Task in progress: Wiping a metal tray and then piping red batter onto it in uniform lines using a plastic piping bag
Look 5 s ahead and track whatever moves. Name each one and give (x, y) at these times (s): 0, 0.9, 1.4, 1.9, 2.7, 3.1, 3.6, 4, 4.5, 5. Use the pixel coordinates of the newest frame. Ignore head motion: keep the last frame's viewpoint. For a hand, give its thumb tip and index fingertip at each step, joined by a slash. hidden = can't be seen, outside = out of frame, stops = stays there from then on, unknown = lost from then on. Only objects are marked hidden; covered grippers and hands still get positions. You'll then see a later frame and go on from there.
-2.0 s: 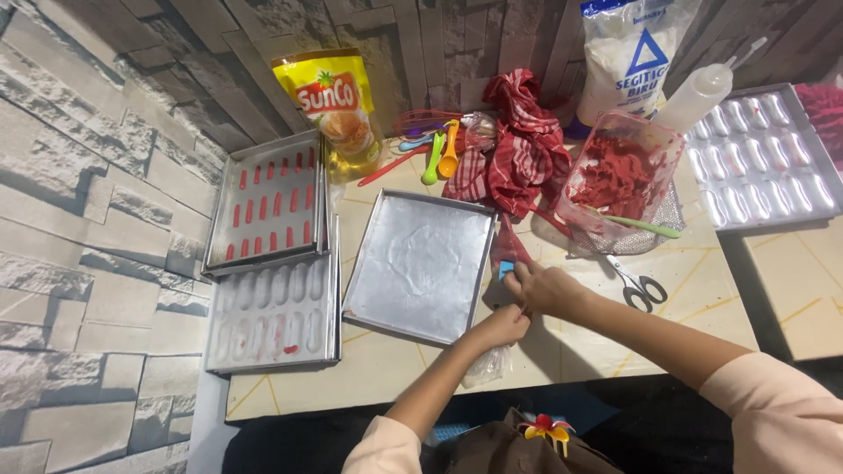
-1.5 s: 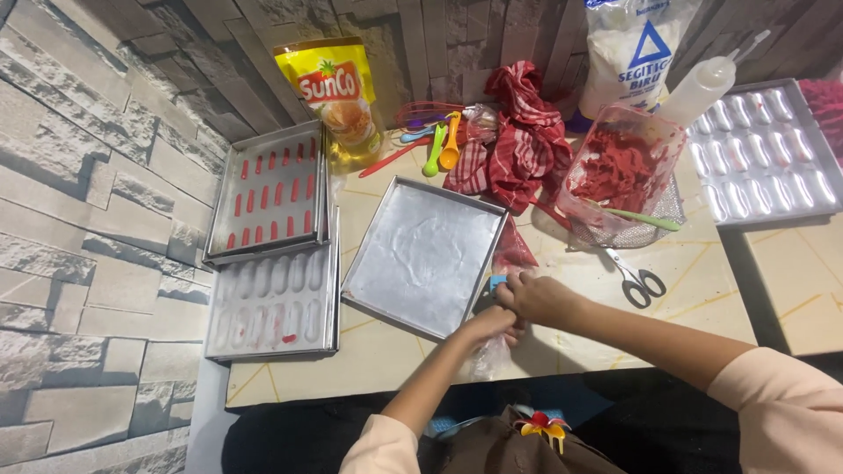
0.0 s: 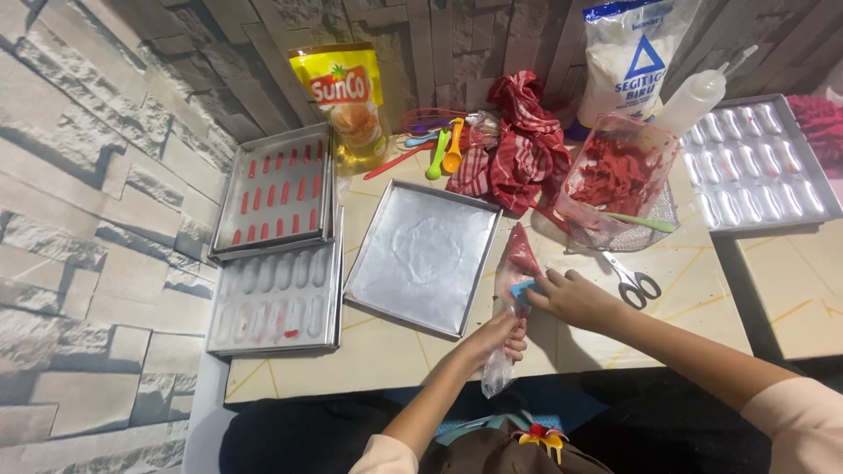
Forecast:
plastic piping bag of red batter: (511, 290) (514, 289) (510, 289) (535, 297) (501, 289) (497, 286) (496, 290) (493, 288) (486, 311) (497, 299)
blue plastic dough scraper: (523, 292) (569, 269) (570, 284) (581, 290) stops
left hand: (523, 326)/(524, 324) (529, 321)/(524, 324) (532, 312)/(531, 309) (537, 340)/(540, 339) (507, 269)/(512, 248) (500, 260)/(501, 243) (512, 269)/(503, 253) (506, 272)/(501, 264) (488, 319)/(458, 269) (409, 329)/(412, 324)
right hand: (559, 296)/(529, 289) (587, 276)/(573, 244) (573, 299)/(568, 292) (549, 269)/(523, 268) (498, 289)/(501, 290) (504, 294)/(493, 259) (489, 283)/(474, 295) (480, 285)/(470, 299) (469, 314)/(465, 287) (475, 289)/(464, 275)

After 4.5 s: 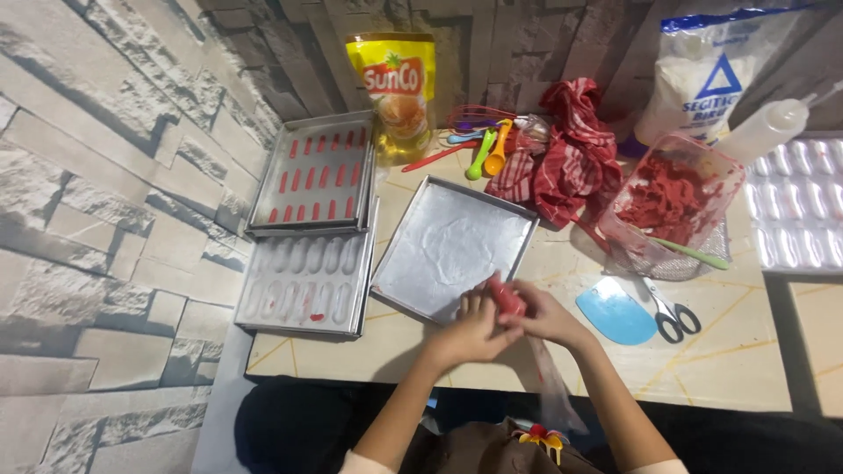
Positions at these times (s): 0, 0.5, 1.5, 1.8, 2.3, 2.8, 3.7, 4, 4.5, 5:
flat square metal baking tray: (456, 253) (456, 258) (534, 305) (522, 292) (518, 270) stops
plastic piping bag of red batter: (520, 320) (534, 310) (532, 315) (522, 296) (499, 295) (493, 303) stops
left hand: (523, 330)/(497, 274) (436, 325)/(440, 321) (452, 276)/(438, 274) (442, 267)/(432, 280) stops
right hand: (502, 321)/(501, 293) (513, 297)/(501, 281) (495, 313)/(512, 299) (483, 293)/(504, 280) (461, 302)/(483, 286) (455, 312)/(469, 293) stops

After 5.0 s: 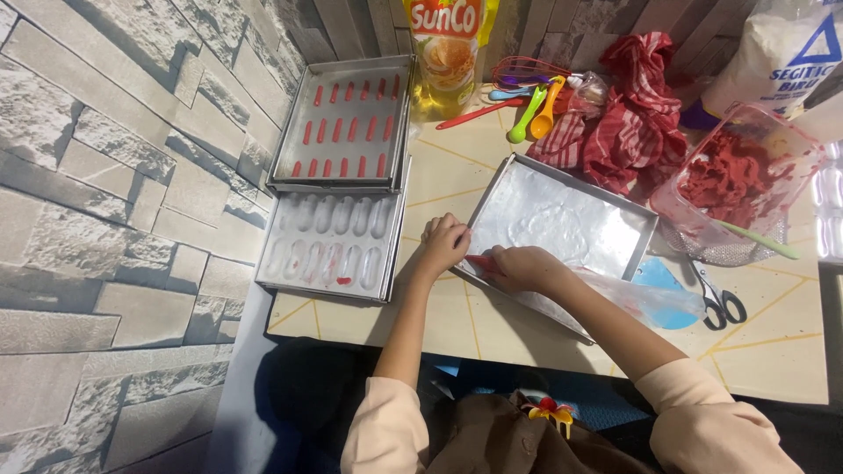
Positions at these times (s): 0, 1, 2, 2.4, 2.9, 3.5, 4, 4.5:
right hand: (491, 278)/(499, 261) (497, 277)/(496, 259) (500, 276)/(498, 262) (502, 277)/(499, 264) (504, 277)/(500, 264) (508, 280)/(503, 267) (512, 282)/(507, 271) (514, 282)/(510, 274)

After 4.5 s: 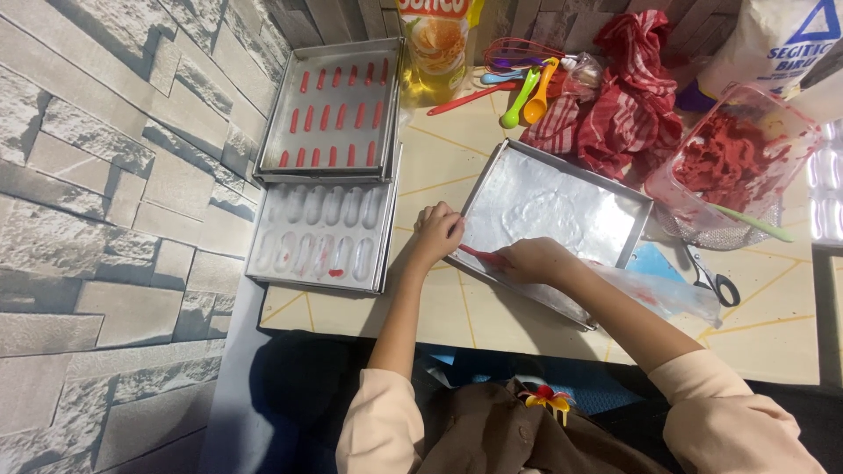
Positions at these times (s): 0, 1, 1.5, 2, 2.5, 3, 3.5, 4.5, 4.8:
plastic piping bag of red batter: (536, 266) (539, 267) (542, 267) (545, 268) (549, 267) (552, 241) (541, 239) (530, 241) (531, 241)
right hand: (508, 269)/(504, 260) (512, 272)/(505, 263) (514, 272)/(506, 259) (518, 272)/(508, 261) (518, 275)/(506, 263) (513, 237)/(531, 234) (500, 233)/(519, 228) (491, 235)/(502, 229) (491, 235)/(499, 229)

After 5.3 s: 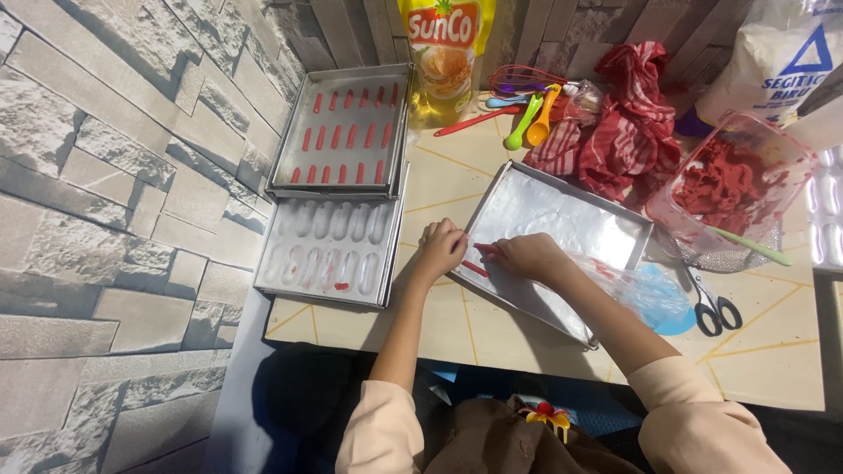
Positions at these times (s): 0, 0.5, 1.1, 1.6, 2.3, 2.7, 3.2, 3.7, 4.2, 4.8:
plastic piping bag of red batter: (535, 261) (536, 261) (538, 261) (541, 263) (544, 266) (546, 267) (550, 270) (565, 265) (552, 242) (538, 242)
right hand: (493, 254)/(503, 251) (492, 255)/(503, 253) (497, 256)/(508, 256) (498, 259)/(511, 259) (503, 262)/(519, 264) (505, 263)/(521, 265) (508, 265)/(522, 266) (517, 265)/(533, 264) (510, 229)/(528, 232) (498, 232)/(509, 233)

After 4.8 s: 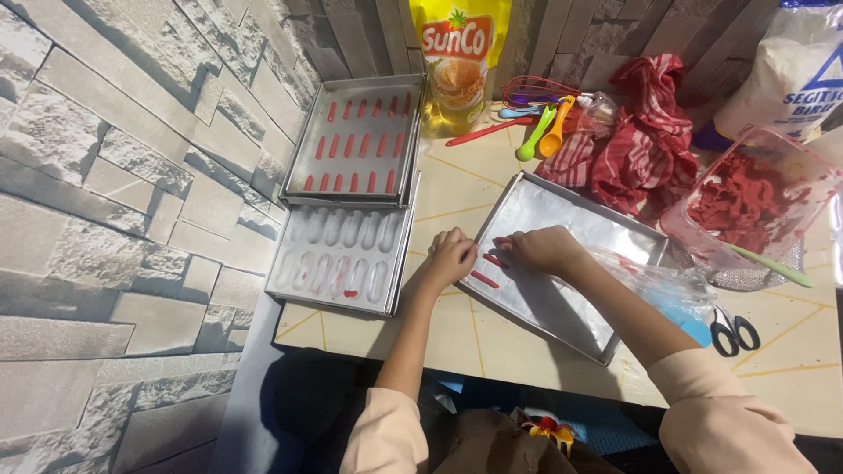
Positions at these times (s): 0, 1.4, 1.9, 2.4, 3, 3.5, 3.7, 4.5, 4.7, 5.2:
plastic piping bag of red batter: (551, 255) (551, 255) (553, 258) (557, 260) (560, 262) (562, 263) (563, 263) (586, 259) (576, 257) (566, 267)
right hand: (510, 245)/(521, 246) (510, 246)/(520, 243) (509, 248)/(520, 246) (512, 252)/(526, 252) (515, 257)/(530, 257) (520, 256)/(537, 257) (521, 257)/(537, 258) (556, 246)/(564, 235) (557, 229)/(565, 226) (553, 239)/(565, 239)

